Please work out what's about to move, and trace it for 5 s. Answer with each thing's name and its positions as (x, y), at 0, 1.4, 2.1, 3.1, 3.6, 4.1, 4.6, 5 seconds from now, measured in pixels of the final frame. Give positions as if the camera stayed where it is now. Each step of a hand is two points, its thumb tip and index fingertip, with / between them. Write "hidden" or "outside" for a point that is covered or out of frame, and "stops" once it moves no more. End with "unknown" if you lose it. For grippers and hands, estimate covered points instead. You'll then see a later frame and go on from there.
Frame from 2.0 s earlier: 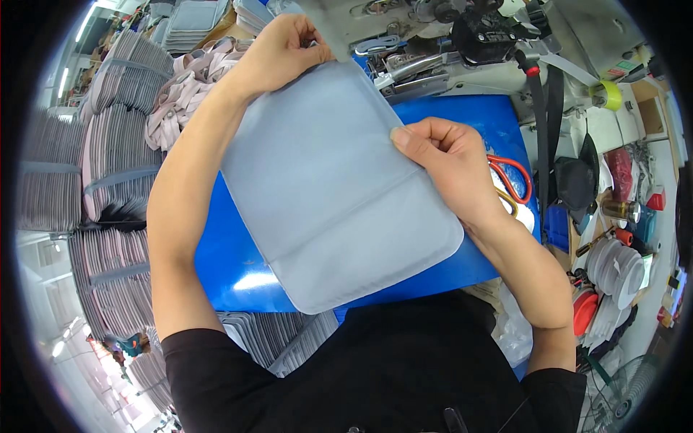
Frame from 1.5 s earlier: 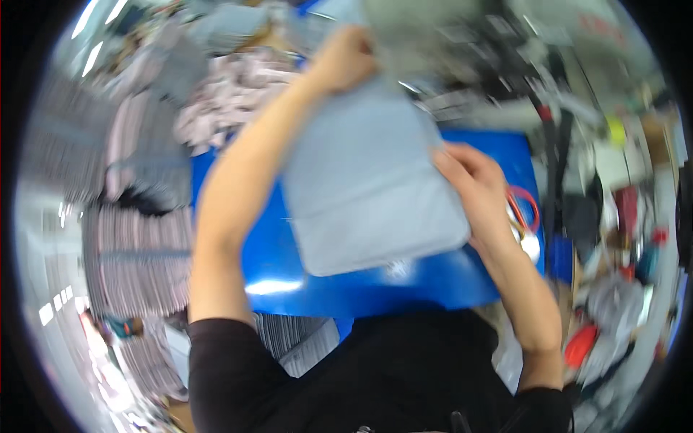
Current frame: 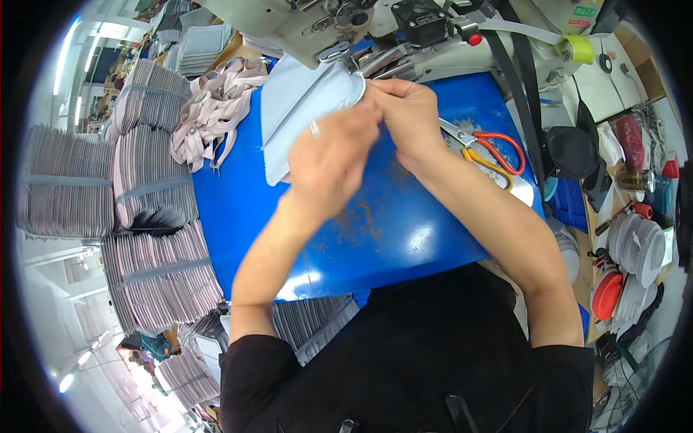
light blue fabric pouch with pink inside: (305, 106) (296, 122) (318, 135) (304, 145) (318, 138) (317, 137) (306, 109) (307, 123)
left hand: (365, 130)/(369, 118) (369, 160)/(369, 161) (284, 113)/(328, 69) (339, 142)/(354, 99) (375, 159)/(375, 131) (381, 159)/(387, 148) (366, 124)/(372, 111) (345, 157)/(356, 134)
right hand: (361, 87)/(360, 92) (358, 103)/(362, 109) (363, 115)/(355, 103) (372, 113)/(367, 94) (395, 149)/(388, 124) (388, 141)/(376, 134) (363, 87)/(360, 88) (355, 102)/(360, 95)

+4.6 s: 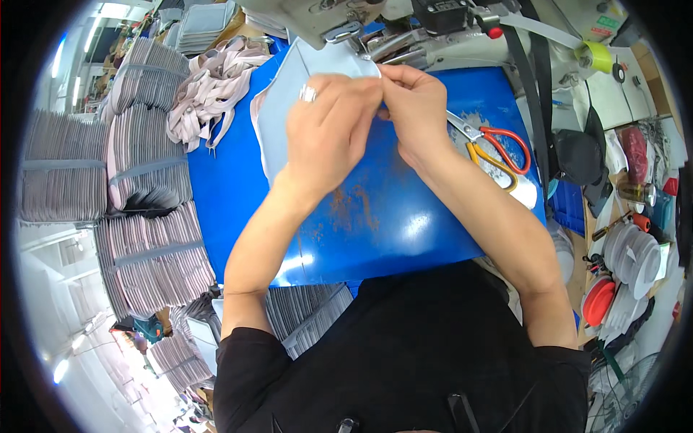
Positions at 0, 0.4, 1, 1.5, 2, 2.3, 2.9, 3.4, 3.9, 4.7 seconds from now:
light blue fabric pouch with pink inside: (306, 92) (307, 106) (313, 141) (309, 144) (328, 154) (347, 159) (330, 136) (301, 85) (310, 106) (279, 115)
left hand: (370, 111)/(377, 97) (345, 144)/(358, 120) (286, 103)/(341, 79) (311, 115)/(344, 74) (392, 110)/(383, 86) (424, 220)/(426, 187) (408, 196)/(412, 185) (367, 115)/(376, 99) (283, 132)/(328, 85) (304, 104)/(326, 76)
right hand: (369, 72)/(365, 73) (359, 87)/(365, 80) (375, 103)/(366, 85) (365, 82)/(360, 76) (391, 125)/(383, 105) (424, 192)/(410, 159) (411, 163)/(394, 147) (377, 90)/(366, 83) (352, 89)/(363, 74) (368, 78)/(368, 78)

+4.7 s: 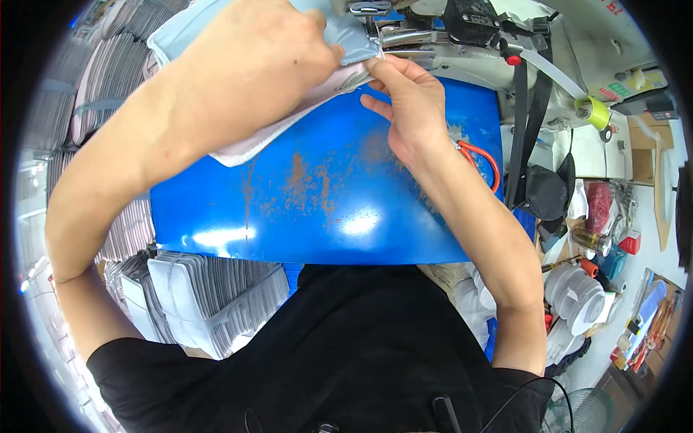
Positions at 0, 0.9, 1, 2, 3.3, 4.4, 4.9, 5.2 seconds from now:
light blue fabric pouch with pink inside: (271, 70) (325, 114) (326, 116) (312, 107) (313, 107) (293, 65) (281, 77) (254, 71)
left hand: (304, 65)/(336, 45) (333, 82)/(361, 52) (335, 83)/(361, 54) (325, 121)/(344, 94) (370, 151)/(380, 144) (312, 87)/(358, 45) (313, 80)/(362, 69) (317, 63)/(359, 52)
right hand: (372, 62)/(371, 62) (374, 91)/(377, 68) (375, 91)/(375, 68) (379, 105)/(364, 86) (395, 134)/(382, 122) (360, 66)/(363, 57) (370, 85)/(371, 67) (366, 68)/(366, 61)

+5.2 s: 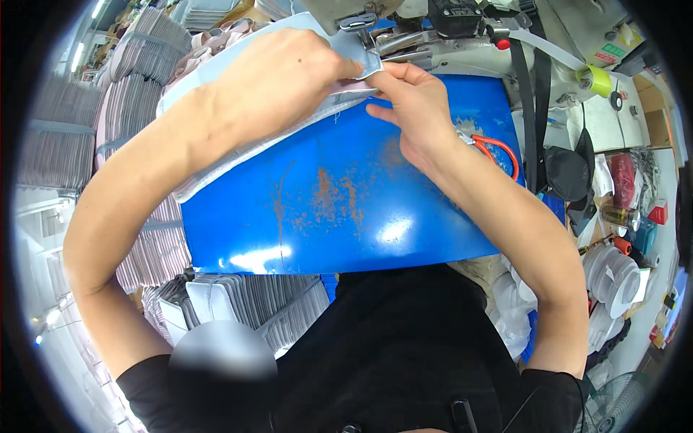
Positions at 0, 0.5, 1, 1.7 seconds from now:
light blue fabric pouch with pink inside: (265, 97) (245, 112) (308, 154) (341, 160)
left hand: (321, 81)/(359, 65) (340, 78)/(361, 61) (383, 94)/(380, 77) (279, 171)/(267, 150)
right hand: (369, 79)/(368, 72) (371, 69)/(370, 72) (380, 71)/(377, 74) (396, 109)/(380, 96)

